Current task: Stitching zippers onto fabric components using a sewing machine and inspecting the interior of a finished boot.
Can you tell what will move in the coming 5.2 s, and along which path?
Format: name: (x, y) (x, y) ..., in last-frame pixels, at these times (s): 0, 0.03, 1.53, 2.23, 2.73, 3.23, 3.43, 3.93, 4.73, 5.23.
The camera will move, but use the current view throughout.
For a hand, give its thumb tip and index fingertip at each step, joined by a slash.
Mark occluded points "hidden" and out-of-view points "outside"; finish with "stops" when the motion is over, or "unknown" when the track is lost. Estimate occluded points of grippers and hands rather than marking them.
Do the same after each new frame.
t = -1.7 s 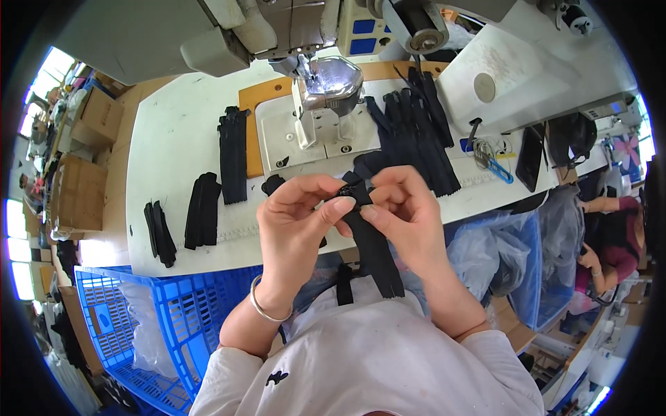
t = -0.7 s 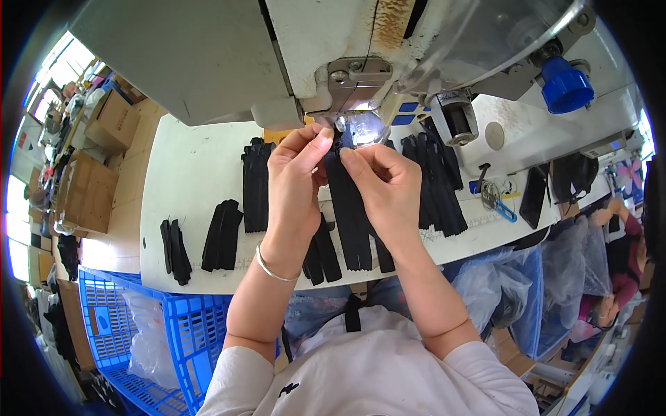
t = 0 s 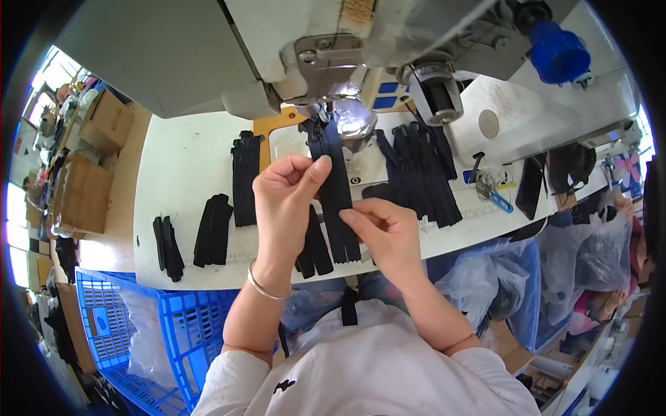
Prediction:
black zipper: (334, 192) (333, 192) (333, 185) (325, 132) (270, 137) (272, 178) (271, 183) stops
black zipper: hidden hidden hidden hidden hidden (435, 196) (396, 226) (368, 269) (401, 282) (441, 265)
left hand: (325, 161)/(323, 174) (324, 160)/(323, 174) (317, 146)/(323, 154) (293, 93)/(295, 93) (253, 112)/(257, 119) (259, 150)/(266, 157) (281, 174)/(266, 164) (361, 245)/(352, 239) (372, 285)/(383, 278) (395, 287)/(400, 289)
right hand: (344, 212)/(346, 209) (344, 215)/(344, 211) (342, 205)/(345, 214) (341, 203)/(342, 203) (408, 167)/(414, 142) (430, 196)/(442, 213) (390, 232)/(412, 246) (366, 280)/(379, 277) (402, 273)/(407, 266) (430, 273)/(436, 268)

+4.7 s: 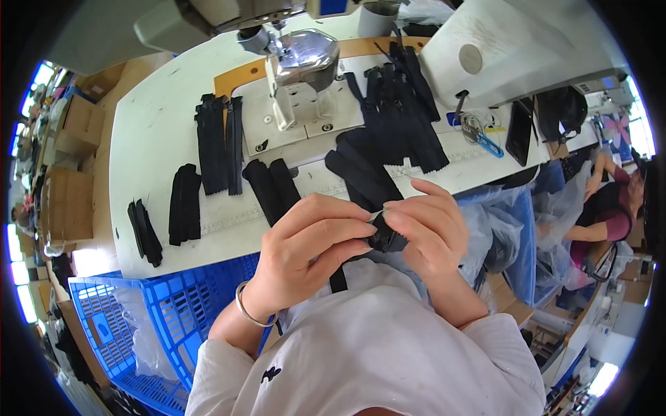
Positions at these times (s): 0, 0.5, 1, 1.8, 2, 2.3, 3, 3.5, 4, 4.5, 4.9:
black zipper: (386, 233) (432, 210) (403, 236) (406, 232) (408, 226) (409, 224) (397, 196) (361, 234) (356, 227) (354, 226) (335, 187)
black fabric strip: hidden hidden hidden hidden hidden hidden (285, 198) (314, 192) (336, 194) (321, 199) hidden
left hand: (354, 239)/(365, 229) (380, 239)/(386, 240) (374, 215)/(399, 199) (372, 220)/(386, 204) (376, 225)/(392, 207) (382, 227)/(394, 214) (293, 188)/(282, 166) (288, 178)/(281, 171) (335, 212)/(327, 184) (328, 208)/(321, 185) (295, 139)/(295, 126)
right hand: (387, 223)/(391, 212) (419, 221)/(425, 213) (402, 235)/(403, 230) (403, 240)/(409, 233) (404, 233)/(413, 226) (403, 231)/(414, 224) (378, 228)/(375, 220) (365, 236)/(370, 226) (351, 210)/(352, 201) (350, 207)/(352, 202) (332, 173)/(334, 171)

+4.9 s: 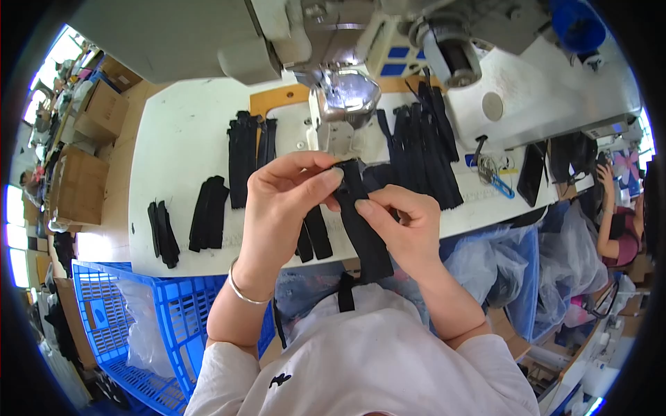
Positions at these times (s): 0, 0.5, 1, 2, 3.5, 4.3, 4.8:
black zipper: (361, 220) (342, 170) (332, 165) (333, 169) (319, 112) (261, 166) (258, 158)
left hand: (331, 174)/(332, 161) (316, 110)/(320, 104) (312, 99)/(313, 96) (320, 135)/(319, 149) (283, 67)/(291, 75) (254, 143)/(243, 145) (269, 147)/(252, 136)
right hand: (359, 207)/(361, 205) (337, 142)/(340, 154) (336, 130)/(337, 145) (340, 197)/(336, 189) (337, 175)/(341, 179) (404, 144)/(410, 123) (401, 150)/(405, 123)

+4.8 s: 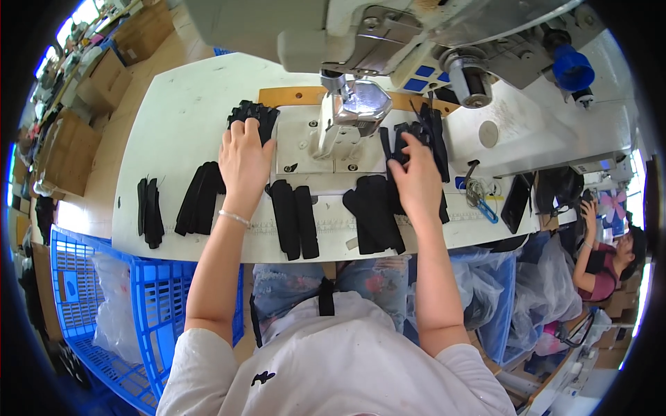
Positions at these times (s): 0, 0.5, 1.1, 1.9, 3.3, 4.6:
black zipper: (399, 156) (405, 161) (386, 243) (382, 260) (357, 236) (342, 177)
black fabric strip: hidden hidden (309, 198) (306, 225) hidden hidden
left hand: (272, 141)/(257, 128) (402, 180)/(399, 175) (382, 237)/(381, 217) (302, 193)/(298, 184) (340, 200)/(339, 185) (329, 104)/(328, 98)
right hand: (398, 164)/(406, 139) (409, 167)/(417, 141) (384, 256)/(391, 247) (383, 257)/(385, 251) (357, 217)/(357, 217) (346, 132)/(347, 139)

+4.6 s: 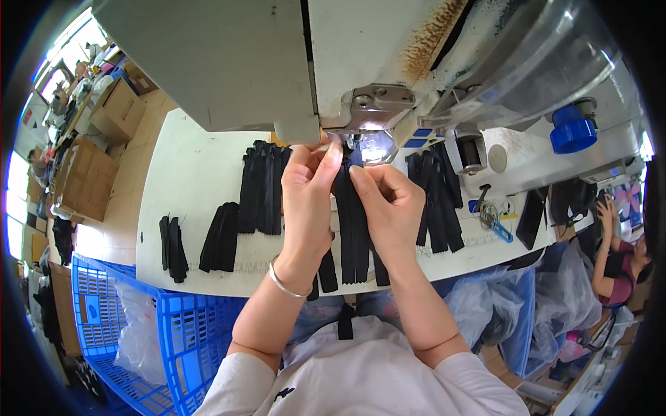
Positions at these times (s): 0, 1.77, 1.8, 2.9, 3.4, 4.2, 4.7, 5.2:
black zipper: (353, 216) (342, 183) (342, 179) (282, 175) hidden hidden hidden hidden
black zipper: hidden hidden hidden (439, 169) (470, 197) (363, 276) (367, 281) (399, 280)
black fabric strip: hidden hidden hidden hidden hidden hidden (338, 242) (321, 255)
left hand: (335, 150)/(333, 142) (329, 139)/(327, 144) (326, 138)/(325, 140) (327, 209)/(319, 195) (436, 210)/(438, 181) (363, 277)/(356, 271) (347, 271)/(343, 269) (312, 233)/(303, 220)
right hand: (353, 175)/(355, 180) (355, 180)/(349, 193) (355, 176)/(349, 188) (440, 173)/(445, 165) (475, 198)/(477, 196) (366, 286)/(371, 279) (366, 288)/(375, 286) (399, 281)/(406, 275)

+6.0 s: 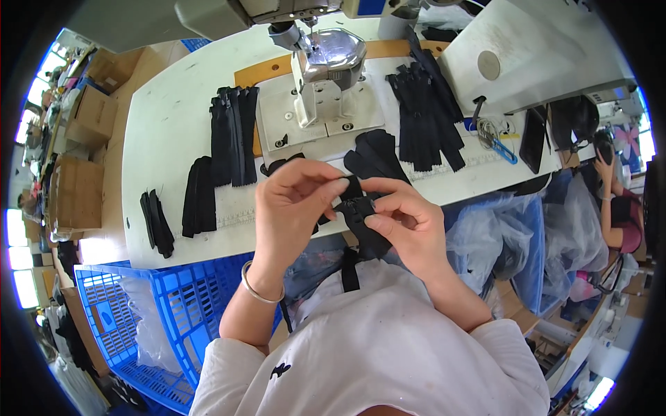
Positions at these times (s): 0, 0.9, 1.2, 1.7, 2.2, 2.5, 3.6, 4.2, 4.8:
black zipper: (363, 225) (373, 223) (357, 208) (319, 144) (321, 134) (323, 135) (317, 142) (315, 115) (311, 80)
left hand: (334, 183)/(331, 175) (352, 201)/(347, 179) (333, 175)/(331, 159) (297, 84)/(297, 80) (289, 62)/(290, 63) (293, 64)/(296, 65) (302, 106)/(303, 111) (294, 69)/(301, 81) (271, 48)/(268, 48)
right hand: (370, 218)/(372, 208) (364, 206)/(368, 199) (350, 192)/(354, 191) (314, 111)/(320, 123) (313, 81)/(318, 91) (313, 88)/(319, 97) (331, 160)/(331, 168) (324, 117)/(327, 137) (373, 136)/(366, 139)

